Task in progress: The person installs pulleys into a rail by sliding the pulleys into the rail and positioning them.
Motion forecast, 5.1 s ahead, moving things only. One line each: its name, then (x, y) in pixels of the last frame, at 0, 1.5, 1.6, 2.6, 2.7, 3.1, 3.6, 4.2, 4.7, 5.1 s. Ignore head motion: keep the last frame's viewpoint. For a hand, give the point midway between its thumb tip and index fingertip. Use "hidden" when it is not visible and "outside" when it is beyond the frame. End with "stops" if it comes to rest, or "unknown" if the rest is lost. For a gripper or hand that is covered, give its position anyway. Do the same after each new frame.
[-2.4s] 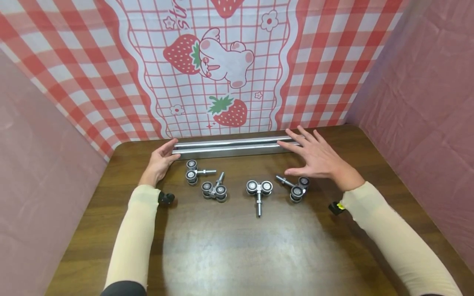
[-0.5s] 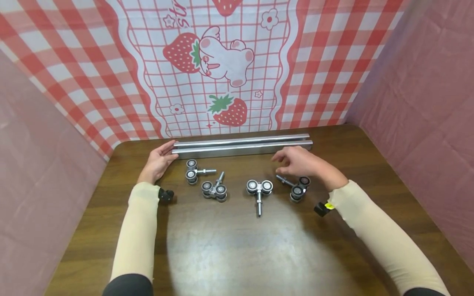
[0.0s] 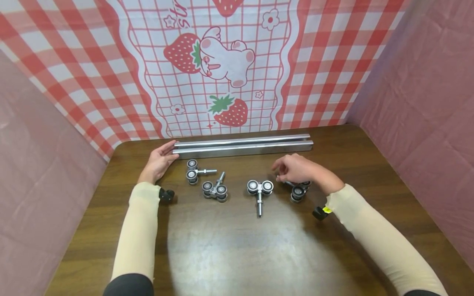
metal four-wheel pulley with bolt: (298, 188) (296, 185) (295, 184) (283, 171) (283, 172) (283, 172) (282, 171) (285, 166) (299, 152) (309, 142)
right hand: (278, 174) (283, 169) (284, 168) (287, 160) (286, 159) (284, 158) (286, 158) (290, 152) (305, 137) (315, 127)

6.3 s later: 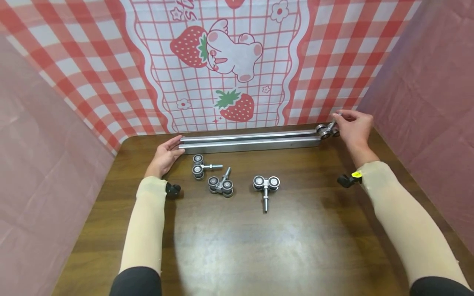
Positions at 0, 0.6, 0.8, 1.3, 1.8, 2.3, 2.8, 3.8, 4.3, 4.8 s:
metal four-wheel pulley with bolt: (328, 130) (330, 132) (329, 134) (327, 137) (327, 136) (324, 136) (314, 134) (308, 132) (306, 131) (297, 132)
right hand: (338, 112) (341, 115) (339, 118) (336, 122) (334, 121) (332, 121) (320, 122) (315, 121) (312, 123) (303, 124)

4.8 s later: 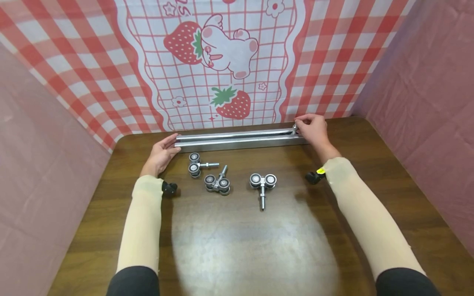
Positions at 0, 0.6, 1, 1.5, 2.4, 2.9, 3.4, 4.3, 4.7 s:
metal four-wheel pulley with bolt: (294, 130) (285, 131) (269, 131) (249, 134) (220, 135) (204, 134) (191, 136) stops
right hand: (300, 121) (290, 121) (274, 124) (253, 125) (225, 125) (211, 128) (197, 130) (204, 127) (213, 132)

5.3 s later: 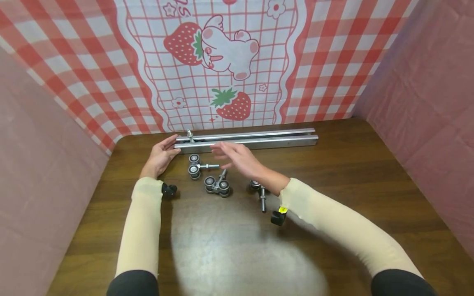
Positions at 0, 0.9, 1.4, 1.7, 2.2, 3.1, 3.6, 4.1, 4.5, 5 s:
metal four-wheel pulley with bolt: (262, 190) (262, 190) (262, 190) (262, 190) (262, 190) (262, 184) (261, 182) (259, 181) (256, 179) (260, 178)
right hand: (220, 145) (234, 162) (246, 181) (253, 189) (260, 204) (268, 205) (267, 204) (268, 200) (267, 194) (267, 185)

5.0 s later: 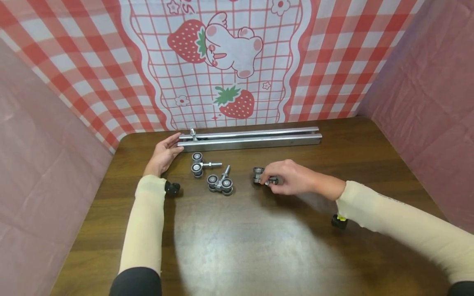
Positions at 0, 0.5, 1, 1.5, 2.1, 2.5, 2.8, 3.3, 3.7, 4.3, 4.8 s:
metal four-wheel pulley with bolt: (264, 177) (264, 172) (266, 171) (265, 171) (265, 171) (265, 171) (264, 171) (262, 171) (263, 171) (266, 168) (282, 154)
right hand: (270, 183) (270, 166) (270, 161) (269, 160) (268, 164) (268, 164) (268, 163) (268, 161) (268, 162) (272, 157) (287, 142)

